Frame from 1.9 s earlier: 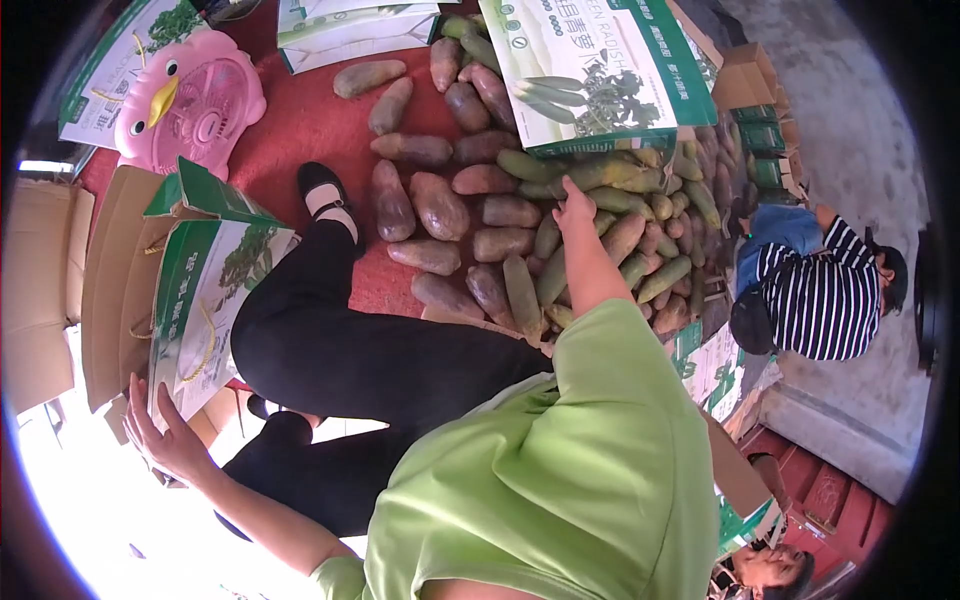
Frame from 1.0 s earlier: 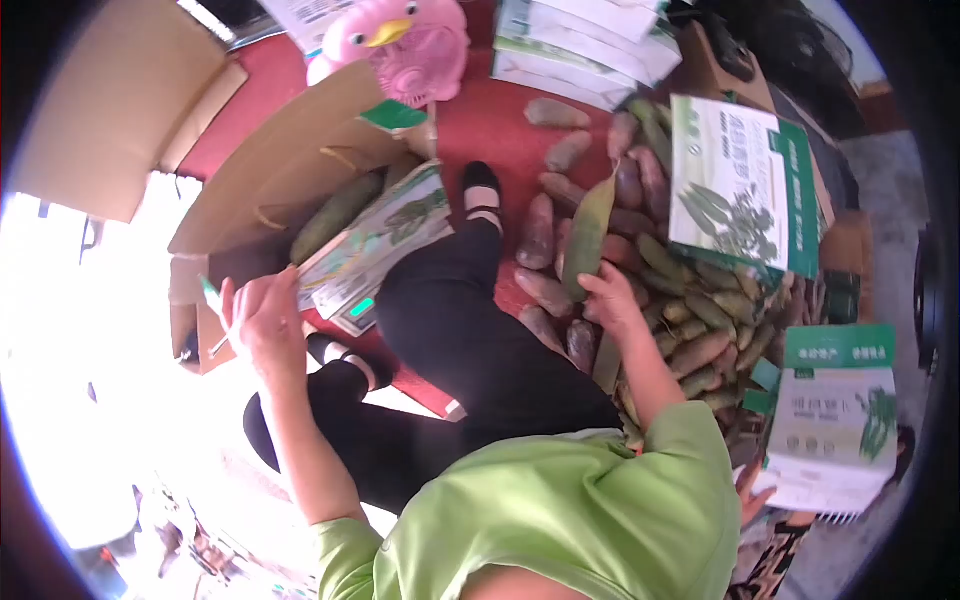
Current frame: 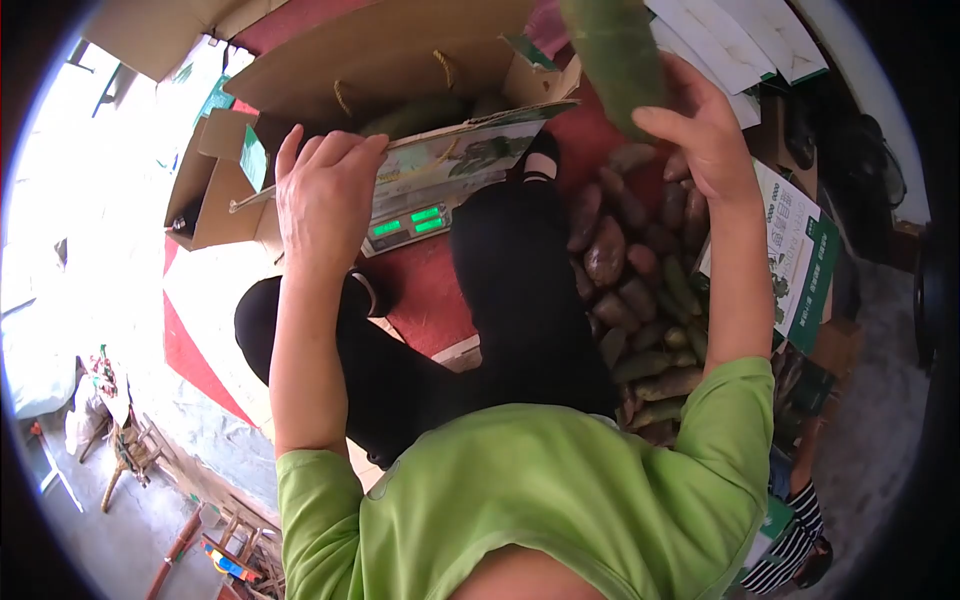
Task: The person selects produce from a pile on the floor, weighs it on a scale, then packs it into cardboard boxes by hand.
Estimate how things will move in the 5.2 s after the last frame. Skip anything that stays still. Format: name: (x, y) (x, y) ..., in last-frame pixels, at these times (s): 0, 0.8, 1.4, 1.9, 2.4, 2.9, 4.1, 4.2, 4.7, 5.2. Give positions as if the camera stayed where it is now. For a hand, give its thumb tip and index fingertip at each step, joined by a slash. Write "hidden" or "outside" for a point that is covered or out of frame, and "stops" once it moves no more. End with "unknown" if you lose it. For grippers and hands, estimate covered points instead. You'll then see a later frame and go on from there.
green and white cardboard radish box: (398, 135) (399, 117) (399, 117) (399, 117) (399, 117) (399, 117) (399, 117) (399, 117) (405, 99) (402, 108)
thick green radish: (679, 285) (679, 285) (679, 285) (679, 285) (679, 285) (679, 285) (648, 284) (652, 281) (748, 107) (354, 114)
left hand: (374, 156)/(382, 141) (367, 146)/(372, 119) (314, 137)/(314, 113) (246, 144)/(246, 122) (204, 161)/(206, 149) (211, 154)/(213, 147) (243, 151)/(246, 137) (271, 159)/(273, 140) (318, 173)/(315, 166) (311, 168)/(308, 162)
right hand: (642, 109)/(631, 56) (627, 138)/(625, 123) (607, 232)/(605, 223) (600, 223)/(598, 213) (593, 247)/(592, 240) (667, 306)/(668, 299) (649, 289)/(670, 269) (657, 280)/(680, 263) (776, 145)/(818, 128) (500, 46)/outside

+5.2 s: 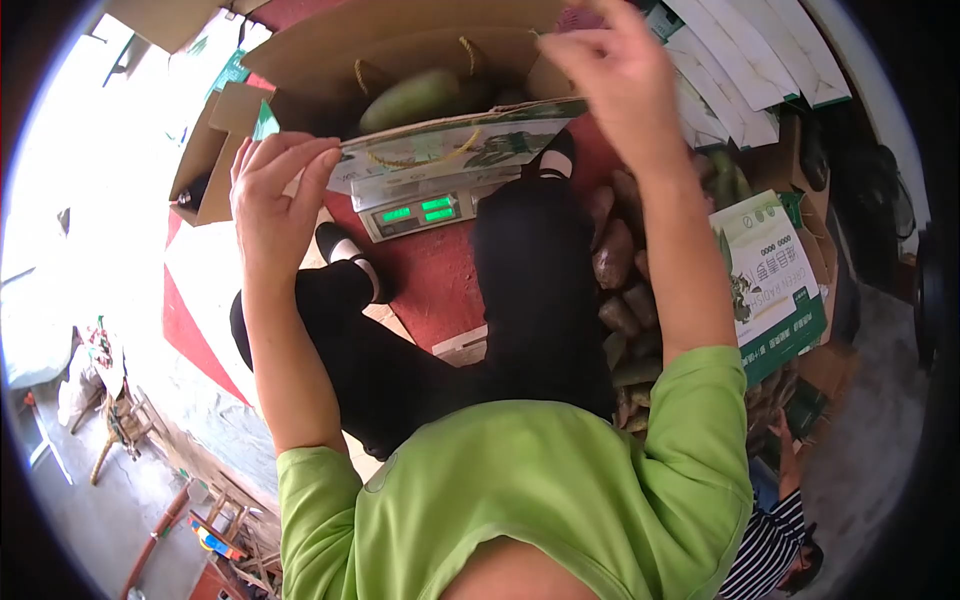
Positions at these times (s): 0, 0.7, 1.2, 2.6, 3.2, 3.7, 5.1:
green and white cardboard radish box: (427, 97) (420, 125) (420, 91) (184, 309) (298, 465) (336, 469) hidden
green and white cardboard radish box: (773, 285) (773, 285) (773, 285) (773, 285) (773, 285) (773, 285) (789, 260)
left hand: (332, 154)/(329, 147) (271, 137)/(270, 125) (315, 140)/(307, 118) (185, 376)/(186, 377) (280, 487)/(277, 484) (236, 444)/(228, 426) (461, 168)/(473, 150)
right hand: (541, 47)/outside (673, 154)/(670, 146) (638, 48)/(650, 20) (161, 212)/(170, 180) (277, 457)/(277, 437) (532, 130)/(522, 115) (826, 286)/(811, 282)

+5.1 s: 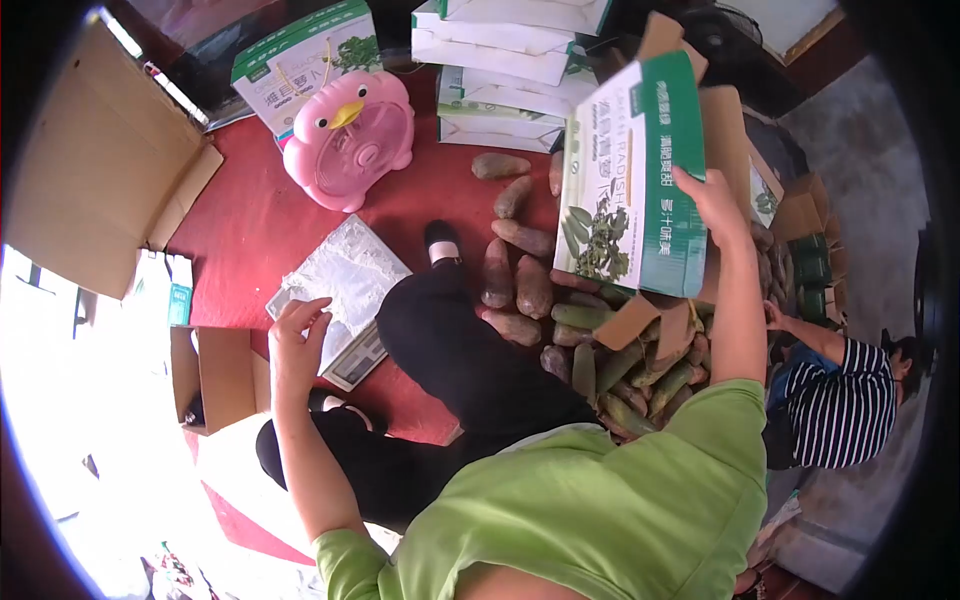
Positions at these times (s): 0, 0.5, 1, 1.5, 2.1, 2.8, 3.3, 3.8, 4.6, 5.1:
green and white cardboard radish box: (638, 180) (351, 182) (308, 280) (306, 280) (298, 280) (311, 286) (313, 274) (315, 272) (314, 269) (301, 270)
green radish with yellowish tip: (582, 316) (582, 316) (582, 316) (582, 316) (582, 316) (582, 316) (582, 316) (582, 316) (588, 315) (522, 224)
left hand: (326, 317)/(326, 302) (336, 310)/(338, 291) (347, 340)/(330, 309) (340, 342)/(326, 322) (287, 318)/(255, 281) (295, 341)/(301, 317) stops
right hand: (673, 170)/(666, 179) (449, 197)/(475, 174) (335, 294)/(343, 292) (317, 303)/(325, 296) (364, 160)/(352, 152) (342, 188)/(342, 171) (419, 240)/(420, 231) (433, 256)/(434, 243) (578, 325)/(575, 301) (528, 243)/(538, 208)

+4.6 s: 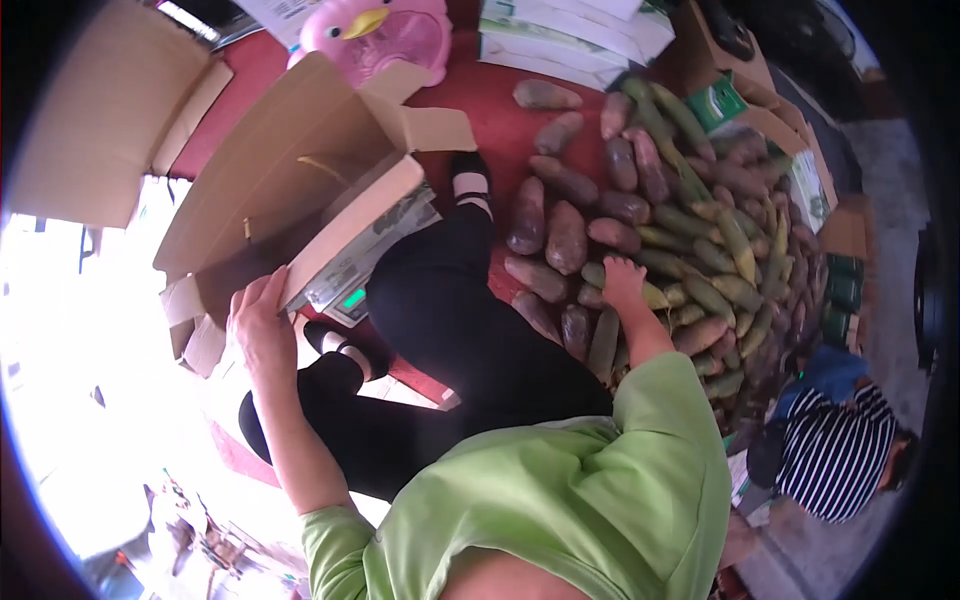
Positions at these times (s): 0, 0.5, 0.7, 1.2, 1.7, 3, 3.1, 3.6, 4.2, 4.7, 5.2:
green and white cardboard radish box: (307, 210) (286, 216) (282, 218) (282, 218) (301, 217) (324, 209) (324, 203) (321, 214) (327, 211) (328, 208) (299, 212)
green radish with yellowish tip: (622, 285) (577, 185) (419, 81) (281, 233) hidden hidden hidden hidden hidden hidden hidden
short green radish: (708, 297) (708, 297) (708, 297) (708, 297) (708, 297) (708, 297) (708, 297) (708, 297) (708, 297) (706, 278) (678, 269)
right hand: (608, 291)/(610, 264) (576, 203)/(594, 162) (478, 103)/(497, 15) (319, 235)/(283, 206) (348, 164)/(344, 130) (674, 323)/(678, 318) (674, 314)/(678, 310) (687, 315)/(686, 303) (676, 315)/(678, 307) (691, 297)/(690, 294) (696, 257)/(692, 242)

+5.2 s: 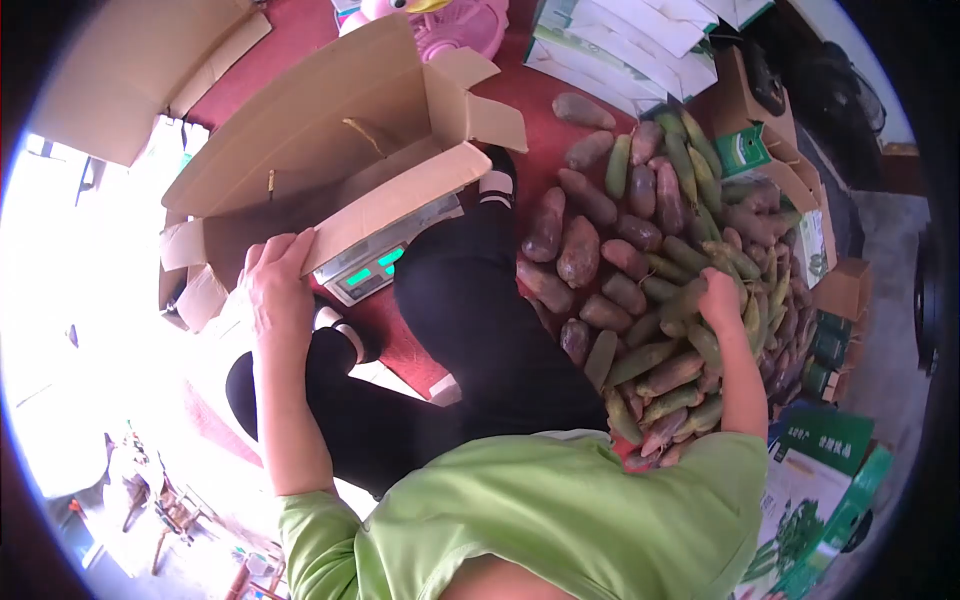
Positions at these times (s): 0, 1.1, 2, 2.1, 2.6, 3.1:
green and white cardboard radish box: (338, 172) (329, 183) (357, 169) stops
green and white cardboard radish box: (810, 502) (810, 502) (810, 502) (810, 502) (730, 214) (676, 186)
short green radish: (686, 300) (326, 199) hidden hidden hidden hidden
right hand: (706, 291)/(704, 277) (293, 163)/(316, 148) (645, 305)/(648, 300) (652, 320)/(654, 319) (663, 283)/(663, 275) (706, 301)/(715, 295)

